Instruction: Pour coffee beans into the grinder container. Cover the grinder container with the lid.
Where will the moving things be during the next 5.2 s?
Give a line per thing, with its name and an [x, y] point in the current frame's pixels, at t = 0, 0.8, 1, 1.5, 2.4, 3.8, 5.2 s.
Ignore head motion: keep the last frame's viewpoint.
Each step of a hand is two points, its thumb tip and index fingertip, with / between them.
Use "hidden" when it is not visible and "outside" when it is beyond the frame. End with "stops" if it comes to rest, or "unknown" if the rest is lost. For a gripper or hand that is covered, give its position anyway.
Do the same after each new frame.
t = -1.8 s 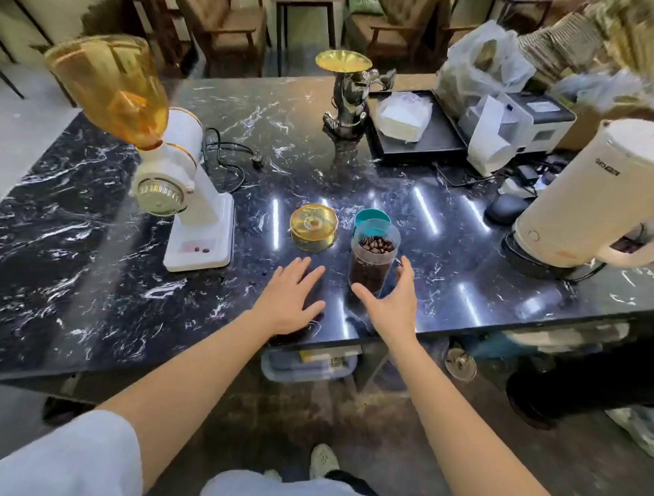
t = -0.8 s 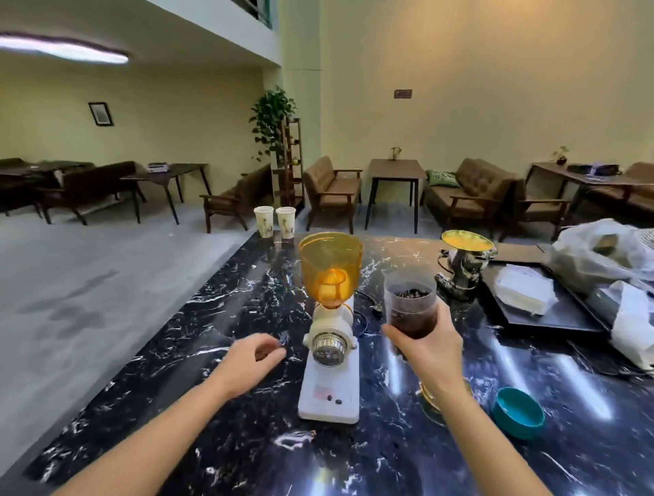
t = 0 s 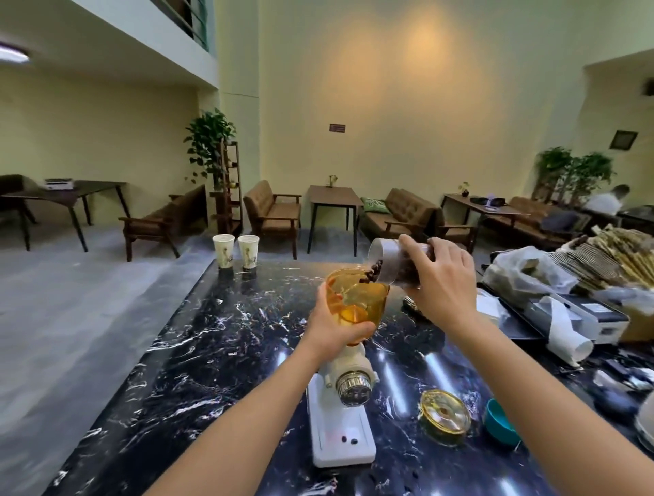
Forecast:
clear plastic cup of coffee beans: [396, 263] [394, 260] [393, 259] [392, 259] [501, 439] [536, 472] [536, 472]
amber grinder lid: [445, 413] [445, 413] [445, 413] [445, 413] [445, 413] [436, 343] [350, 283]
right hand: [407, 286]/[409, 240] [418, 281]/[401, 237] [417, 280]/[399, 235] [411, 278]/[399, 233] [472, 445]/[512, 424] [452, 346]/[450, 349] [339, 301]/[326, 267]

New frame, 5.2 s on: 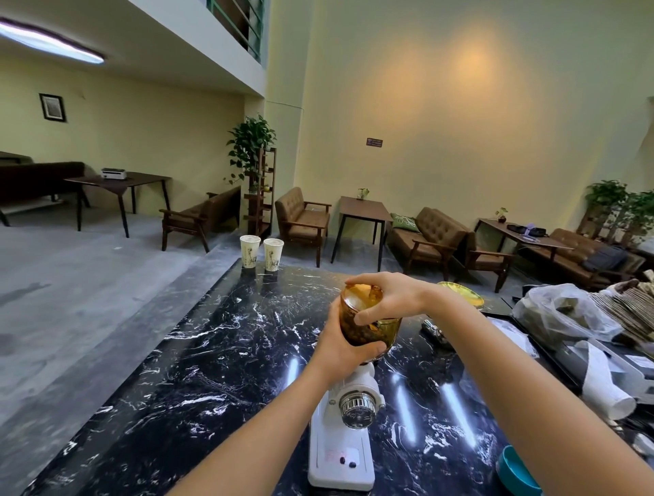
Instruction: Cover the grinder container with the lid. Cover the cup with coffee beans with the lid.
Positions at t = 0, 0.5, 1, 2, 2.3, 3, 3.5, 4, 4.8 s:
clear plastic cup of coffee beans: outside outside outside outside outside [540, 490] [565, 491] [646, 441] [619, 452]
teal cup lid: [515, 473] [515, 473] [515, 473] [594, 477] [603, 483] [580, 467] [605, 476] outside [612, 413]
left hand: [384, 347]/[352, 295] [362, 384]/[322, 376] outside/[496, 478] outside/[533, 488] outside outside/[523, 475] outside/[548, 475] [649, 471]/[609, 424] [632, 477]/[586, 416]
right hand: [352, 316]/[343, 280] [405, 257]/[398, 245] outside/[540, 446] [592, 492]/[556, 440] [593, 463]/[573, 456] [578, 451]/[549, 443] [599, 452]/[572, 444] outside/[638, 388] [619, 447]/[608, 424]

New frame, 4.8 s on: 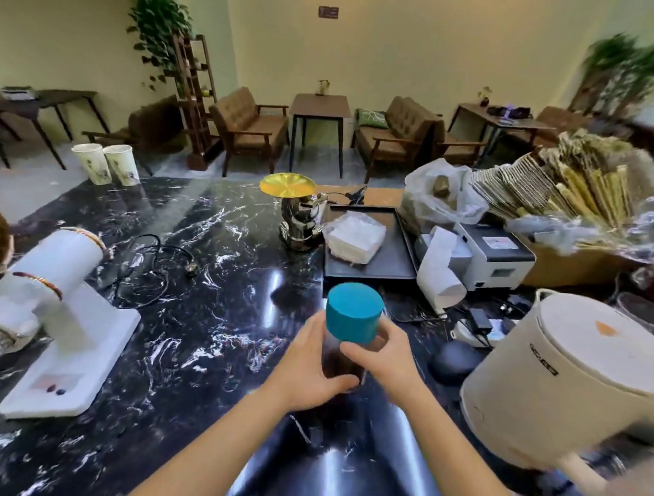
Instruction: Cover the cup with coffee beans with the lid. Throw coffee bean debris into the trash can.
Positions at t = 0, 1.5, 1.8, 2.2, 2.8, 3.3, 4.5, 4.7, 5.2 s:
clear plastic cup of coffee beans: [345, 353] hidden [382, 327] [382, 327] [382, 327] [382, 327] hidden hidden hidden
teal cup lid: [354, 310] hidden [408, 298] [408, 298] [408, 298] [408, 298] hidden hidden hidden
left hand: [358, 377]/[341, 315] outside/[7, 471] [57, 432]/[76, 409] [39, 423]/[31, 434] [60, 381]/[56, 374] [49, 388]/[66, 368] outside outside outside
right hand: [340, 348]/[352, 322] [95, 439]/[115, 434] [106, 448]/[102, 458] [95, 447]/[65, 461] [62, 440]/[54, 445] [66, 463]/[52, 471] outside outside outside

